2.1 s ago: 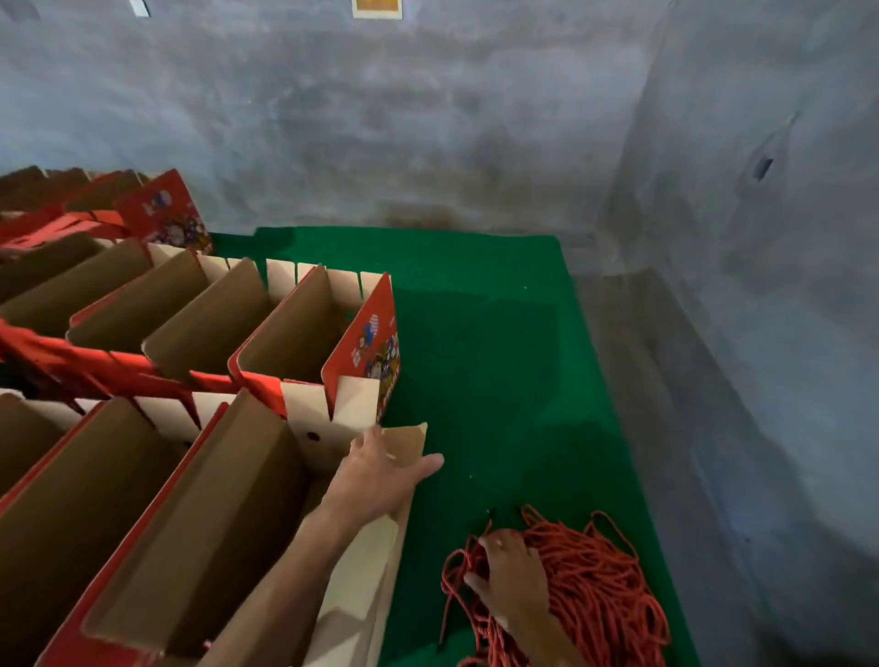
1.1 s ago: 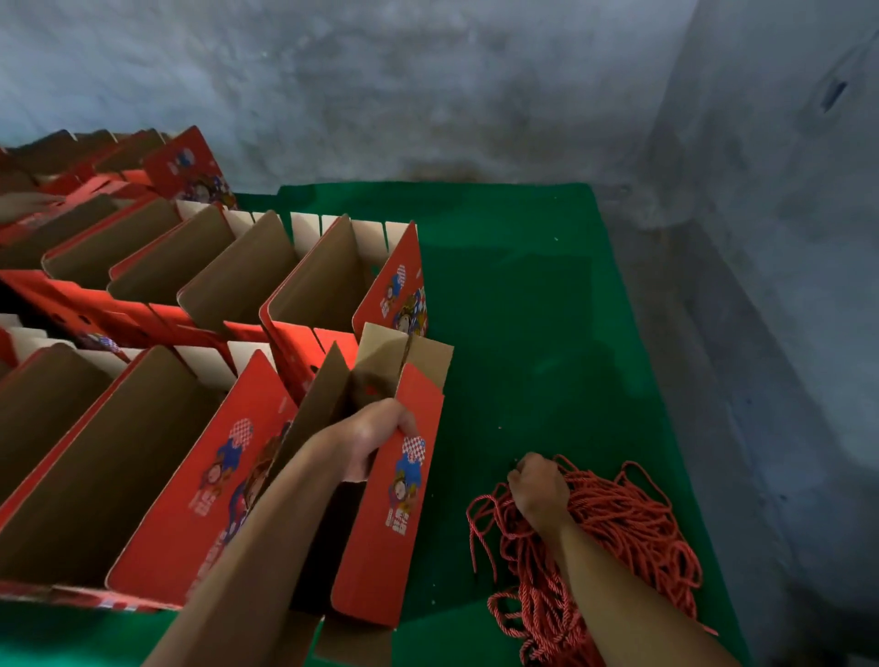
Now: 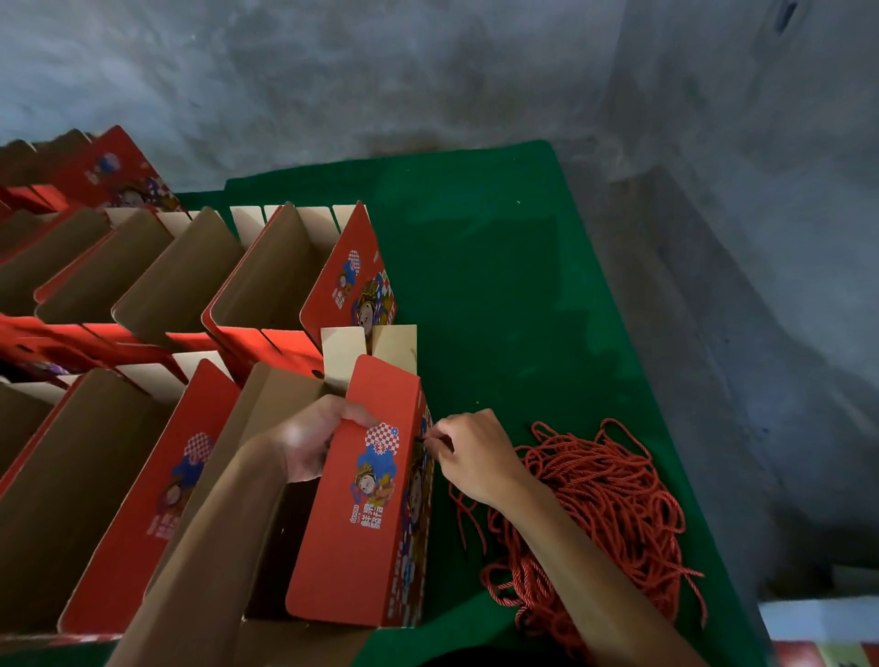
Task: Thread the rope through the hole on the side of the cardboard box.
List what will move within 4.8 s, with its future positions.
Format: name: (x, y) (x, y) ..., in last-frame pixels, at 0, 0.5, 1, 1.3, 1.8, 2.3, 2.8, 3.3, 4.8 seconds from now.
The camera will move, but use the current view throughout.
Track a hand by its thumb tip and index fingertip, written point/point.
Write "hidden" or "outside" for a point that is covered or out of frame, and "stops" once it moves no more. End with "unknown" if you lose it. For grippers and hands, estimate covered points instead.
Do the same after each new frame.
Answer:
red cardboard box: (323, 495) (323, 504) (325, 498) (321, 501) (320, 498) (317, 483) (318, 485) (368, 461) (453, 398)
short red rope: (446, 447) (447, 456) (472, 452) (471, 405) (463, 459) (458, 437) (441, 471) (485, 447) (534, 424)
left hand: (382, 422)/(389, 429) (388, 401)/(406, 433) (388, 445)/(393, 458) (371, 372)/(402, 408) (405, 496)/(409, 466) (375, 460)/(384, 447) (375, 492)/(384, 495) (428, 458)/(443, 461) (513, 424)/(506, 446)
right hand: (429, 434)/(435, 444) (421, 435)/(417, 441) (481, 461)/(485, 477) (474, 401)/(474, 407) (473, 450)/(467, 452) (453, 455)/(459, 458) (427, 479)/(436, 483) (467, 490)/(471, 481) (514, 435)/(514, 441)

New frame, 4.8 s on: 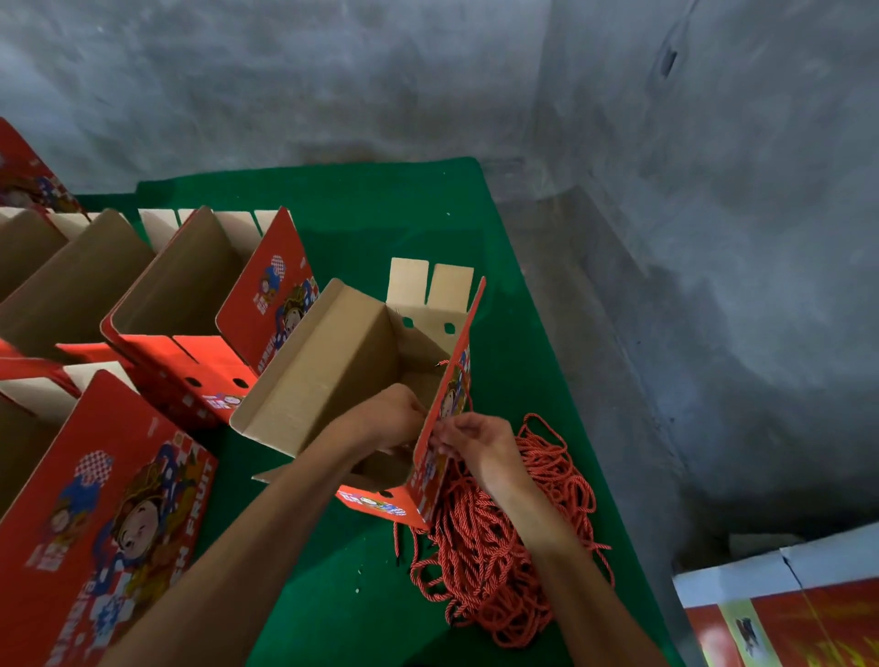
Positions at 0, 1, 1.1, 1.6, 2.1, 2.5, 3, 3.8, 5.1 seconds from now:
red cardboard box: (378, 399) (377, 397) (377, 397) (382, 402) (380, 403) (396, 384) (338, 395) (310, 427) (317, 415)
short red rope: (456, 419) (413, 420) stops
short red rope: hidden hidden hidden hidden hidden hidden hidden (507, 429) (430, 398)
left hand: (436, 421)/(430, 442) (355, 353)/(366, 354) (309, 336)/(309, 319) (328, 330)/(353, 353) (330, 431)/(396, 366) (372, 446)/(390, 379) (427, 371)/(375, 331) (400, 358)/(392, 362) (372, 351)/(378, 377)
right hand: (439, 431)/(439, 438) (532, 407)/(529, 413) (513, 385)/(512, 389) (443, 361)/(434, 354) (439, 340)/(424, 349) (514, 349)/(512, 351) (509, 390)/(524, 397) (511, 451)/(495, 436) (412, 376)/(406, 388)

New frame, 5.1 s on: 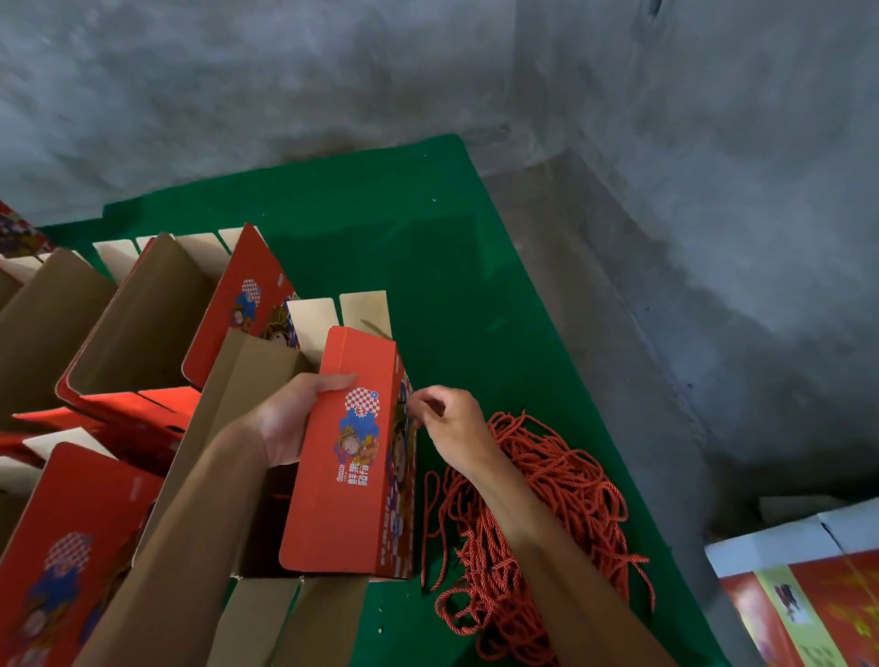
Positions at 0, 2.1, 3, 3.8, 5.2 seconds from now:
red cardboard box: (309, 461) (304, 482) (281, 488) (282, 490) (335, 448)
short red rope: (433, 419) (451, 381) (425, 465) (395, 475) (434, 432)
left hand: (361, 380)/(373, 404) (310, 380)/(352, 399) (327, 481)/(354, 477) (320, 474)/(339, 471) (384, 456)/(399, 459)
right hand: (410, 398)/(406, 411) (456, 385)/(445, 390) (447, 528)/(447, 539) (387, 488)/(380, 488) (418, 477)/(422, 489)

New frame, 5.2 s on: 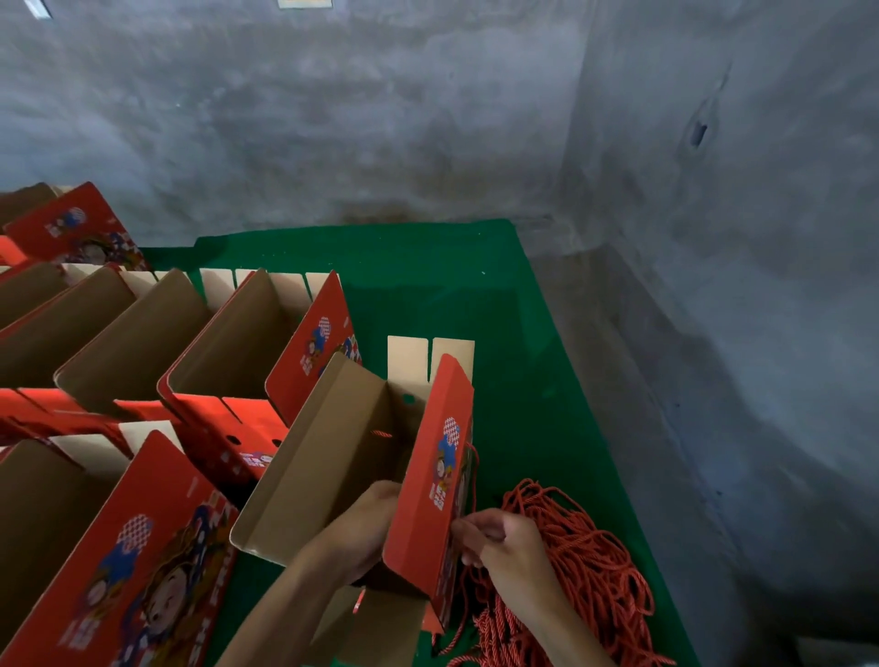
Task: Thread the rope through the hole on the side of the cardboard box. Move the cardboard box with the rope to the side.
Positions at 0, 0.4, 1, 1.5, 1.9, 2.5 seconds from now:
red cardboard box: (378, 481) (402, 441) (434, 390) (441, 378) (462, 353) (474, 302)
short red rope: (474, 481) (467, 471) (469, 360) (469, 360) (469, 360) hidden
right hand: (454, 522)/(455, 536) (425, 550)/(435, 501) (459, 503)/(453, 489) (439, 540)/(442, 479) (470, 474)/(470, 445) (473, 409)/(465, 406)

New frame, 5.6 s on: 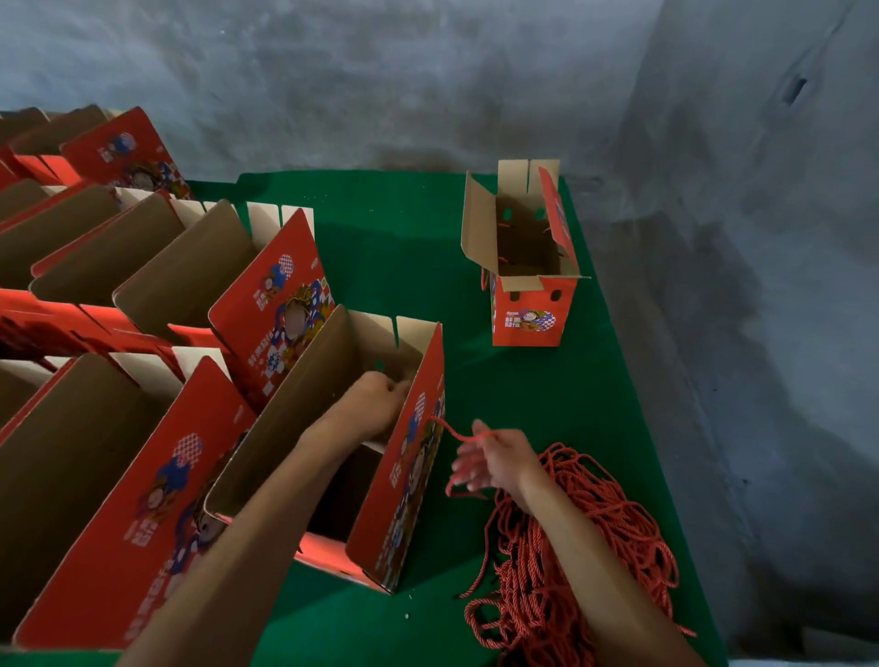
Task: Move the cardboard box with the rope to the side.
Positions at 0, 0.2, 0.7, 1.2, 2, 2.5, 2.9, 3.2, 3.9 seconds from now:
red cardboard box: (343, 447) (344, 446) (342, 445) (344, 452) (356, 447) (355, 445) (357, 447) (352, 449) (412, 436)
short red rope: (464, 443) (476, 434) (476, 470) (469, 482) (440, 473) (442, 468) (442, 470) (377, 413) (377, 413)
left hand: (413, 383)/(412, 411) (432, 360)/(431, 405) (417, 486)/(415, 467) (411, 447)/(405, 462) (426, 417)/(419, 453) (383, 469)/(383, 461) (408, 492)/(400, 457) (371, 440)/(388, 437) (338, 422)/(346, 406)
right hand: (474, 428)/(462, 456) (486, 418)/(478, 428) (448, 535)/(465, 539) (428, 558)/(434, 558) (421, 493)/(417, 497) (418, 497)/(414, 501) (469, 602)/(463, 581) (457, 594)/(462, 590) (498, 453)/(498, 459)

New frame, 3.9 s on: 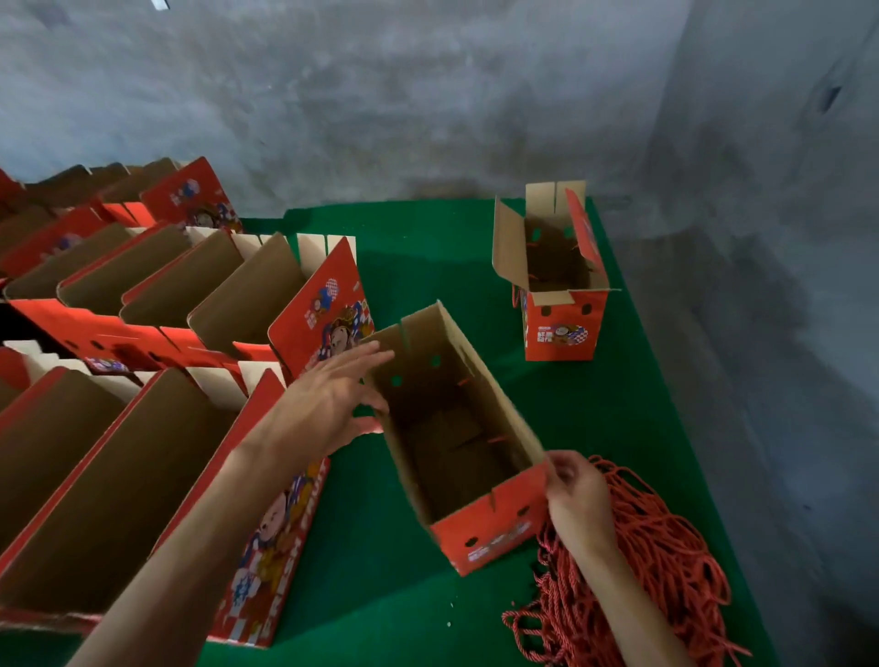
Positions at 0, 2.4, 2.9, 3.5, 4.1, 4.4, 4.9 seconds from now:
red cardboard box: (453, 437) (425, 471) (431, 467) (419, 465) (417, 458) (417, 459) (405, 458)
short red rope: hidden (547, 456) (538, 489) (535, 481) (531, 480) (528, 479) (516, 491)
left hand: (385, 426)/(391, 411) (471, 433)/(463, 428) (517, 435)/(504, 453) (480, 445)/(479, 468) (471, 432)/(472, 464) (473, 431)/(471, 464) (449, 425)/(454, 454)
right hand: (535, 459)/(535, 465) (547, 466)/(543, 490) (561, 488)/(563, 476) (552, 486)/(557, 497) (541, 500)/(537, 494) (507, 550)/(520, 544) (492, 546)/(513, 554)

